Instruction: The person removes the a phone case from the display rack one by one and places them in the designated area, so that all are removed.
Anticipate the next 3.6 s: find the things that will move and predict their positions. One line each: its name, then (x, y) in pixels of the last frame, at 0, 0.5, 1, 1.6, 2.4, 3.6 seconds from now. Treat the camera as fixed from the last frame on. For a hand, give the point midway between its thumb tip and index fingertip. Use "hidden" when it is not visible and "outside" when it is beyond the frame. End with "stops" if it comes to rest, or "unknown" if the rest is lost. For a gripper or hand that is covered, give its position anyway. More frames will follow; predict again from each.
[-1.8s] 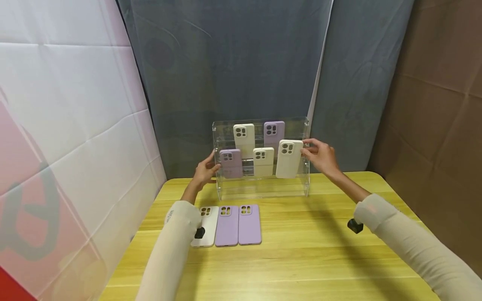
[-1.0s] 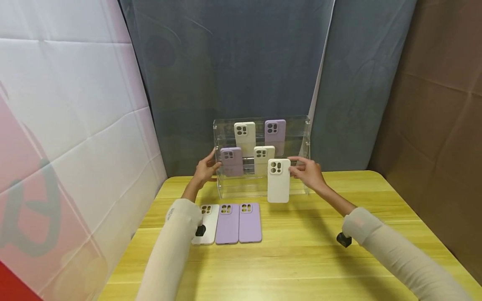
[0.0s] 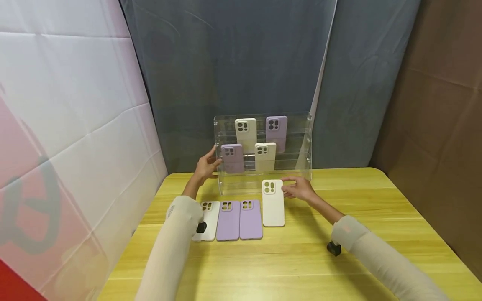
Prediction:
white phone case: (273, 203) (272, 211) (272, 216) stops
right hand: (270, 184) (269, 191) (268, 198) (268, 200) (269, 200) (266, 152)

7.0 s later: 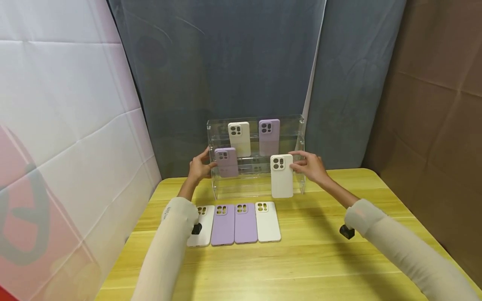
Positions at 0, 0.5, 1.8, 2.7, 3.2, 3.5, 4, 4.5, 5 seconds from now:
white phone case: (282, 176) (284, 188) (287, 207) (290, 217) stops
right hand: (279, 160) (280, 170) (282, 189) (282, 202) (282, 203) (281, 199) (272, 184) (258, 169) (245, 159)

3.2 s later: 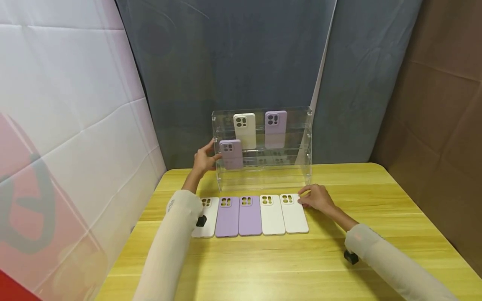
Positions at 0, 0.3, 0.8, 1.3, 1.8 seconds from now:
right hand: (287, 197) (286, 193) (277, 178) (263, 162) (250, 152)

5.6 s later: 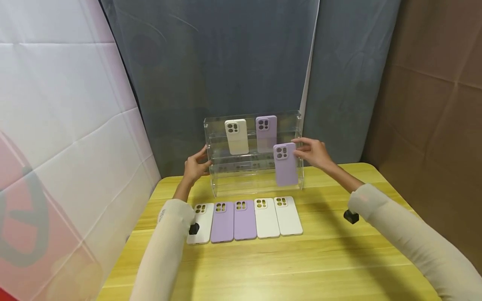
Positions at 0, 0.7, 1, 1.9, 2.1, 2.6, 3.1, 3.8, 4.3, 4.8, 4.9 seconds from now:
purple phone case: (285, 164) (302, 181) (305, 189) (307, 207) (308, 209) (309, 212) stops
right hand: (282, 147) (297, 163) (300, 170) (299, 189) (299, 191) (301, 195) (301, 195) (296, 179) (287, 164) (278, 150) (277, 148)

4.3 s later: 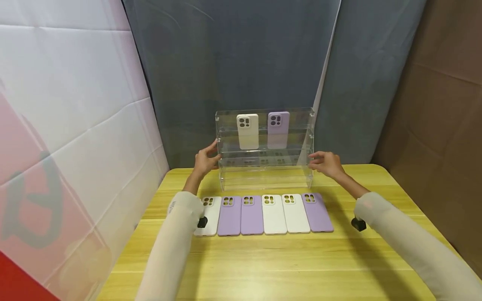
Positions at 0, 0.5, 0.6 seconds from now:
right hand: (297, 161) (289, 148) (288, 145)

